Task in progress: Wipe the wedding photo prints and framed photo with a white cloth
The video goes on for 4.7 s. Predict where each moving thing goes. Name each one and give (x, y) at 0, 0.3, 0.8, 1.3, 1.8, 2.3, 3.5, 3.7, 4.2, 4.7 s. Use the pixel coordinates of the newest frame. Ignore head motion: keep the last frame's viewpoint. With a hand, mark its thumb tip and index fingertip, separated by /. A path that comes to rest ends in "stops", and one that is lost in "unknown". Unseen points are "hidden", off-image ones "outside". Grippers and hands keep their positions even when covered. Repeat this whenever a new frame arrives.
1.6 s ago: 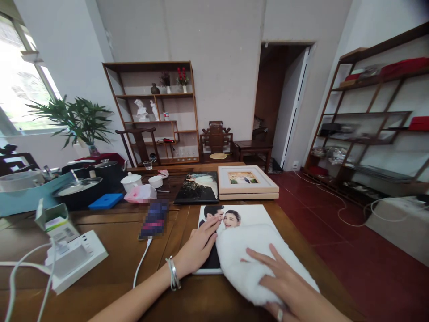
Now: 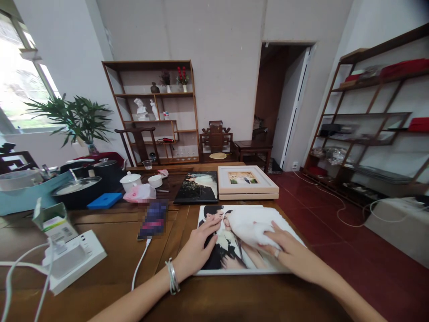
white cloth: (258, 224) (228, 210) (227, 209) (248, 213) (259, 255) (245, 207) (249, 215) (248, 242) (254, 257) (244, 207)
left hand: (217, 237)/(225, 226) (218, 238)/(227, 228) (218, 238)/(228, 229) (218, 237)/(225, 225) (219, 238)/(225, 225) (218, 239)/(225, 225) (218, 237)/(225, 224) (216, 231)/(222, 218) (218, 238)/(225, 227) (218, 238)/(224, 228)
right hand: (262, 247)/(255, 244) (228, 218)/(226, 226) (230, 219)/(227, 225) (254, 233)/(246, 232) (277, 298)/(263, 294) (248, 223)/(241, 220) (249, 235)/(239, 232) (251, 275)/(239, 273) (268, 293)/(254, 290) (246, 222)/(240, 223)

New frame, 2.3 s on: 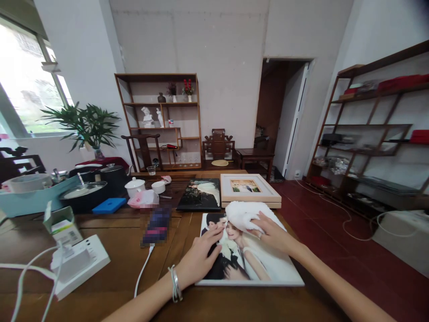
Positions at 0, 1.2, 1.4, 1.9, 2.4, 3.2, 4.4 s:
white cloth: (248, 216) (252, 224) (252, 251) (257, 267) (247, 216) (252, 227) (252, 242)
left hand: (222, 247)/(228, 234) (222, 246)/(228, 232) (220, 239)/(225, 226) (221, 246)/(228, 235) (222, 247)/(227, 236) (221, 246)/(228, 236) (221, 244)/(228, 230)
right hand: (251, 232)/(244, 228) (252, 245)/(242, 241) (255, 286)/(242, 284) (272, 305)/(257, 302) (249, 231)/(243, 232) (247, 233)/(242, 234) (256, 273)/(245, 270)

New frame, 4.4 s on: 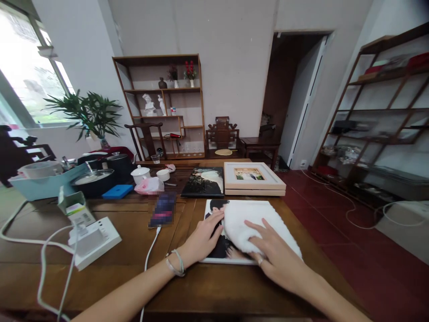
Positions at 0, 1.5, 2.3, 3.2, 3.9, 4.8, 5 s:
white cloth: (255, 226) (243, 239) (325, 221) (279, 228) (276, 226) (266, 211) (265, 210)
white wedding photo print with yellow stand: (243, 229) (241, 236) (266, 202) (244, 233) (241, 235) (241, 232) (240, 231)
left hand: (224, 227)/(231, 214) (198, 197)/(204, 204) (220, 212)/(222, 205) (214, 209)/(216, 213) (212, 218)/(198, 223) (224, 232)/(225, 215) (225, 233)/(226, 216)
right hand: (258, 253)/(247, 250) (251, 269)/(243, 279) (300, 200)/(305, 190) (299, 258)/(277, 253) (286, 256)/(267, 248) (270, 230)/(256, 225) (267, 231)/(255, 226)

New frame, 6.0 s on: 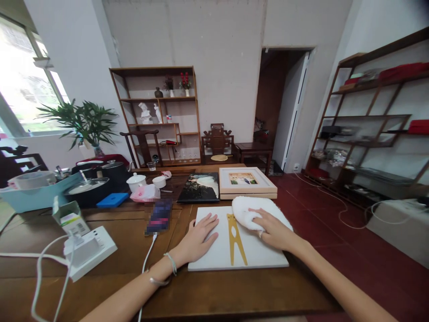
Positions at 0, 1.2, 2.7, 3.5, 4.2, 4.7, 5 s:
white cloth: (258, 213) (264, 226) (260, 219) (257, 238) (250, 240) (242, 215) (242, 248)
right hand: (261, 233)/(250, 229) (262, 250)/(258, 249) (254, 232)/(251, 234) (250, 268)/(244, 267) (247, 272)/(237, 270) (228, 235)/(224, 232) (225, 289)/(221, 276)

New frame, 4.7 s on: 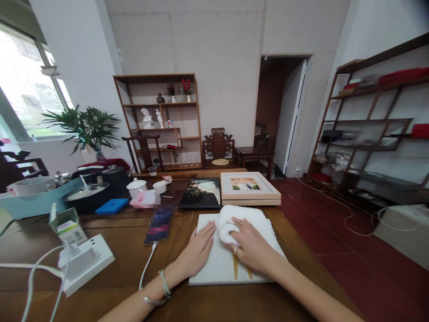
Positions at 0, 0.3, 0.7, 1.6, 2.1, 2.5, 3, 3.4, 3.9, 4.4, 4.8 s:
white cloth: (245, 224) (246, 261) (242, 226) (249, 212) (232, 213) (258, 220) (271, 247) (258, 218) (275, 256) (259, 221) (282, 266)
left hand: (213, 240)/(218, 227) (211, 241)/(219, 228) (212, 242)/(219, 229) (218, 245)/(225, 234) stops
right hand: (231, 246)/(226, 243) (228, 308)/(224, 292) (232, 245)/(229, 242) (251, 226)/(249, 225) (238, 226)/(227, 226) (261, 242)/(252, 239) (284, 287)/(272, 285) (258, 238)/(250, 235) (287, 298)/(276, 299) (257, 238)/(253, 238) (292, 311)/(273, 301)

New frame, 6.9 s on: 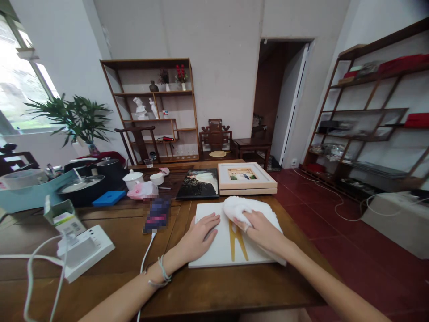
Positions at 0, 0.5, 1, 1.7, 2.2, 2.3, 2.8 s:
white cloth: (248, 213) (250, 234) (244, 213) (239, 233) (223, 239) (226, 247) (228, 195)
left hand: (217, 231)/(224, 221) (213, 228)/(221, 220) (210, 217)/(214, 207) (213, 222)/(219, 217) (199, 209)/(208, 202) (202, 211)/(212, 207) (220, 238)/(224, 221)
right hand: (238, 220)/(236, 226) (243, 268)/(232, 264) (228, 226)/(224, 226) (237, 255)/(233, 258) (218, 273)/(213, 276) (230, 276)/(228, 279) (244, 215)/(234, 216)

